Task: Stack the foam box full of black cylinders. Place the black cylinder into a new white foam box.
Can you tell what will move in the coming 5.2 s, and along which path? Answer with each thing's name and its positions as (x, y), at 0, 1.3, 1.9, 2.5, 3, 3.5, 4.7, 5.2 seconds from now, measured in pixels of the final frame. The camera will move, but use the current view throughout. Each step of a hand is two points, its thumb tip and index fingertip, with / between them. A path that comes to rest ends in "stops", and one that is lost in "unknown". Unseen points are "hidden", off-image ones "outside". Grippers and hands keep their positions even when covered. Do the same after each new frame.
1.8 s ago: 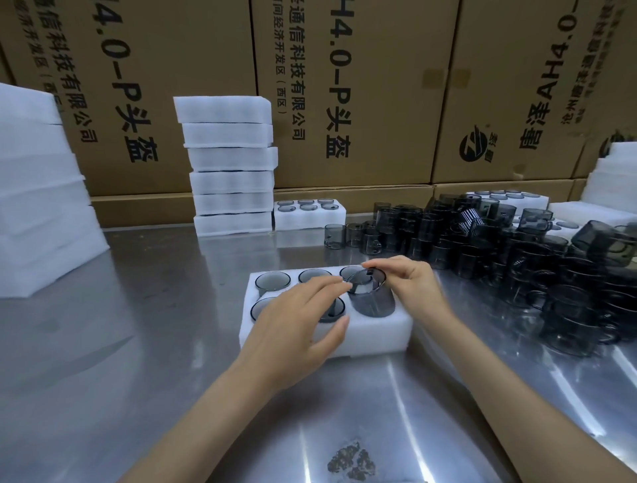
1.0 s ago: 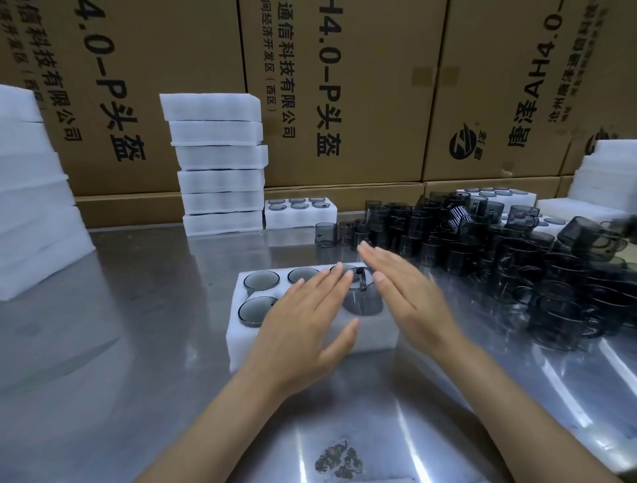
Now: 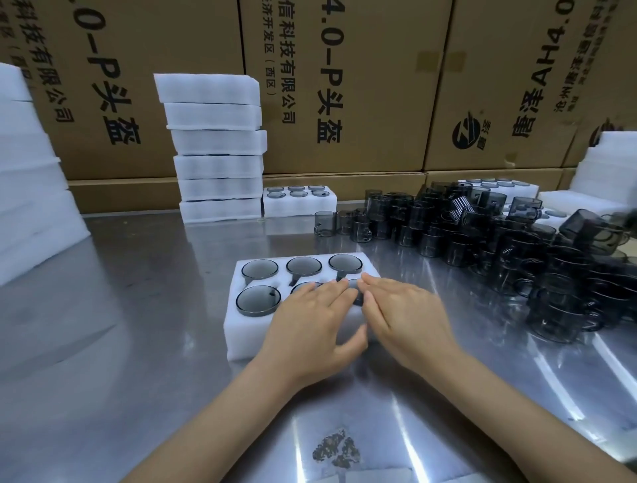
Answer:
white foam box full of dark cups: (307, 307) (317, 268) (320, 197) (308, 170) (299, 178) stops
smoky black glass cup: (357, 294) (367, 253) (361, 187) (329, 159) (318, 167) stops
left hand: (361, 325)/(349, 306) (257, 273)/(259, 244) (252, 209)/(257, 198) (298, 281)/(291, 277) (294, 283)/(285, 273) (299, 295)/(284, 272) (287, 264)/(283, 246) (282, 279)/(285, 275)
right hand: (369, 291)/(359, 289) (380, 262)/(365, 248) (353, 189)/(346, 199) (321, 154)/(328, 171) (306, 166)/(310, 179) (303, 172)/(310, 189) (282, 227)/(270, 228) (291, 266)/(276, 272)

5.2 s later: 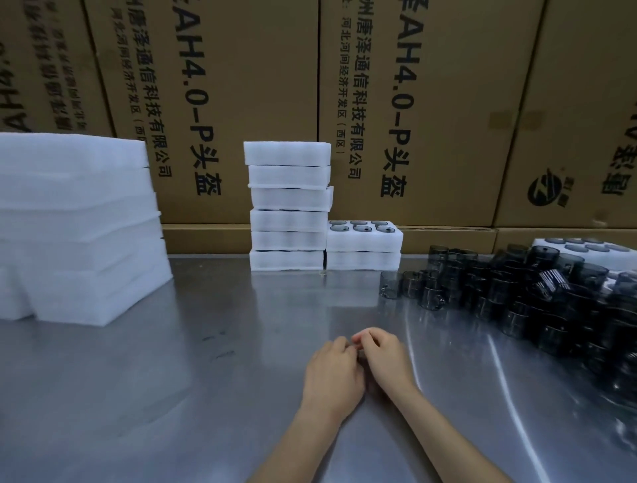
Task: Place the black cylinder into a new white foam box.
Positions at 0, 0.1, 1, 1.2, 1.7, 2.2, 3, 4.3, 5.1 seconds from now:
white six-hole foam box: (72, 154) (72, 154) (72, 154) (72, 154) (73, 147) (124, 102) (361, 344) (393, 379) (402, 386)
left hand: (354, 353)/(356, 346) (357, 372)/(357, 355) (105, 178)/(75, 132) (94, 172)/(68, 122) (72, 165)/(62, 147) (71, 160)/(77, 140) (304, 387)/(313, 373) (309, 334)/(349, 347) (320, 334)/(333, 329)
right hand: (363, 337)/(348, 344) (360, 350)/(346, 359) (337, 374)/(331, 376) (334, 372)/(331, 373) (334, 372)/(331, 372) (335, 372)/(332, 375) (469, 348)/(460, 333) (472, 339)/(446, 353) (447, 279)/(454, 264)

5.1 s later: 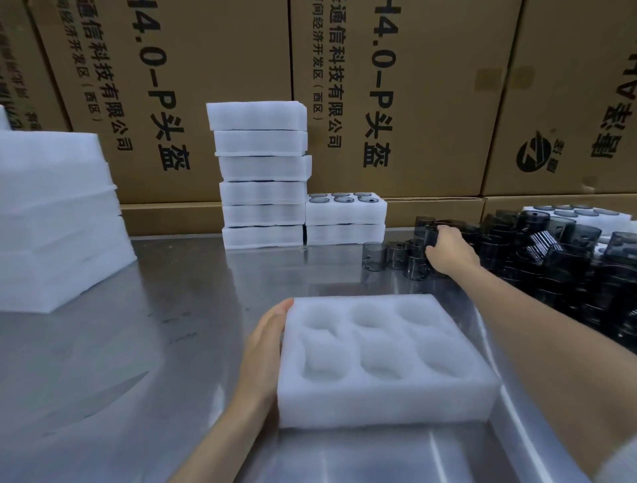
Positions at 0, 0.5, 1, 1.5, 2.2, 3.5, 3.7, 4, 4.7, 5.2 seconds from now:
smoky black glass cup: (434, 240) (426, 240) (373, 289) (319, 306) (327, 307) (322, 319) stops
left hand: (288, 307)/(303, 301) (290, 308)/(306, 302) (295, 315)/(300, 298) (297, 327)/(299, 296) (299, 313)/(297, 269) (300, 333)/(318, 309) (303, 331)/(322, 310) (303, 332)/(322, 309) (304, 326)/(321, 304) (303, 326)/(320, 308)
right hand: (432, 245)/(440, 230) (433, 240)/(441, 238) (363, 260)/(368, 276) (301, 303)/(316, 308) (347, 304)/(333, 269) (336, 327)/(315, 293) (334, 325)/(319, 295) (334, 325)/(321, 294) (435, 285)/(436, 283) (422, 277)/(417, 276)

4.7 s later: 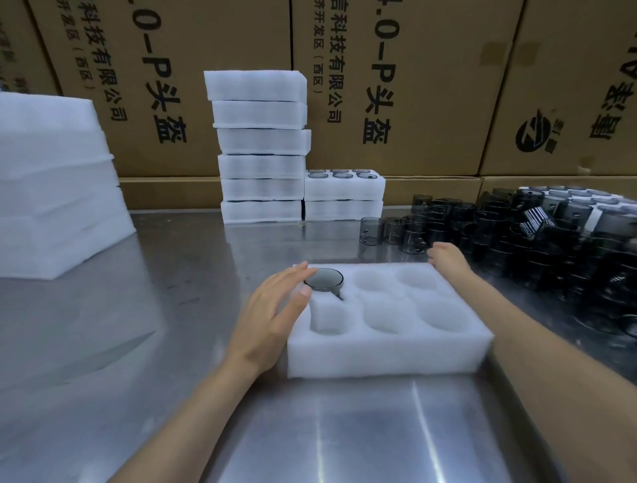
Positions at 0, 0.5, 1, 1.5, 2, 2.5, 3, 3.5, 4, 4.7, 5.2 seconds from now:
smoky black glass cup: hidden (425, 245) (445, 230) (371, 259) (372, 274) (379, 276) (372, 281) stops
smoky black glass cup: (371, 231) (371, 231) (371, 231) (371, 231) (371, 231) (371, 231) (371, 231) (371, 231) (370, 228) (375, 239) (396, 241)
left hand: (305, 287)/(321, 269) (304, 288)/(320, 273) (305, 290)/(321, 279) (305, 289)/(322, 279) (307, 290)/(323, 280) (375, 279)/(375, 241) (368, 302)/(365, 270) (360, 288)/(374, 278) (372, 317)/(358, 333) (370, 319)/(357, 334) (371, 317)/(361, 325)
right hand: (430, 257)/(431, 254) (418, 250)/(413, 249) (459, 231)/(462, 222) (384, 254)/(372, 234) (382, 264)/(372, 252) (385, 262)/(375, 233) (386, 280)/(372, 272) (403, 254)/(393, 240) (367, 234)/(357, 232) (371, 237)/(375, 240) (401, 229)/(401, 229)

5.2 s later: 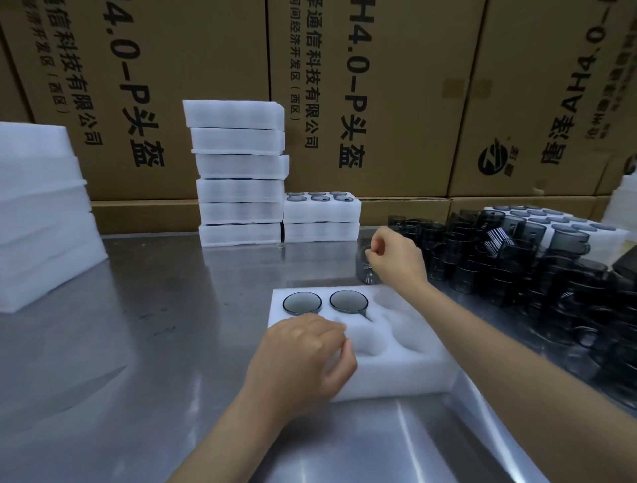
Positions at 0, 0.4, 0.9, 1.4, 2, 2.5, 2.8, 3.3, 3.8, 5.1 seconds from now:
smoky black glass cup: (370, 263) (395, 279) (392, 290) (392, 290) (399, 300) (390, 299) stops
smoky black glass cup: hidden hidden hidden hidden hidden hidden hidden hidden (453, 253) (293, 323)
left hand: (346, 340)/(337, 348) (344, 334)/(332, 350) (344, 334)/(332, 351) (359, 334)/(338, 354) (410, 328)/(399, 287) (401, 327)/(396, 303) (370, 330)/(362, 329) (271, 305)/(288, 301) (268, 308)/(289, 302) (268, 311)/(287, 305)
right hand: (375, 251)/(374, 252) (408, 271)/(405, 248) (404, 294)/(405, 284) (404, 298)/(397, 269) (425, 272)/(396, 278) (419, 281)/(396, 294) (445, 280)/(436, 267) (440, 285)/(443, 259) (451, 258)/(459, 240) (265, 314)/(279, 295)

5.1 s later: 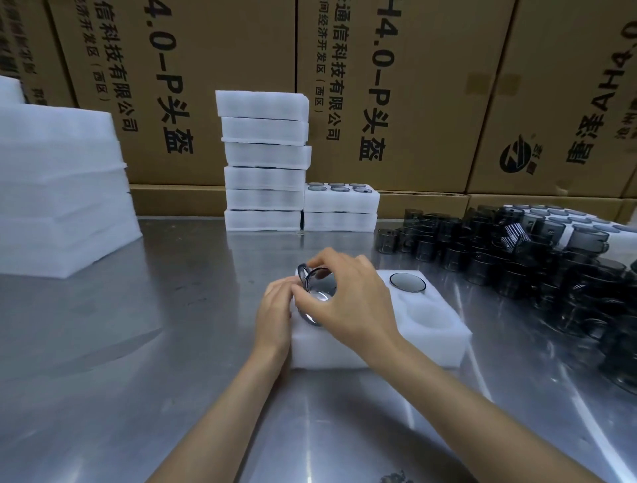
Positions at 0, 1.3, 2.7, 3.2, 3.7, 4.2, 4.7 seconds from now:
smoky black glass cup: (318, 295) (327, 315) stops
smoky black glass cup: hidden hidden (568, 282) (562, 283) (501, 248) (414, 297) (407, 288)
left hand: (293, 286)/(310, 282) (317, 310)/(328, 310) (289, 301)/(310, 296) stops
right hand: (294, 285)/(306, 269) (338, 312)/(323, 283) (547, 292)/(574, 270) (552, 296)/(562, 268) (495, 244)/(520, 216) (403, 262)/(394, 267) (385, 289)/(395, 254)

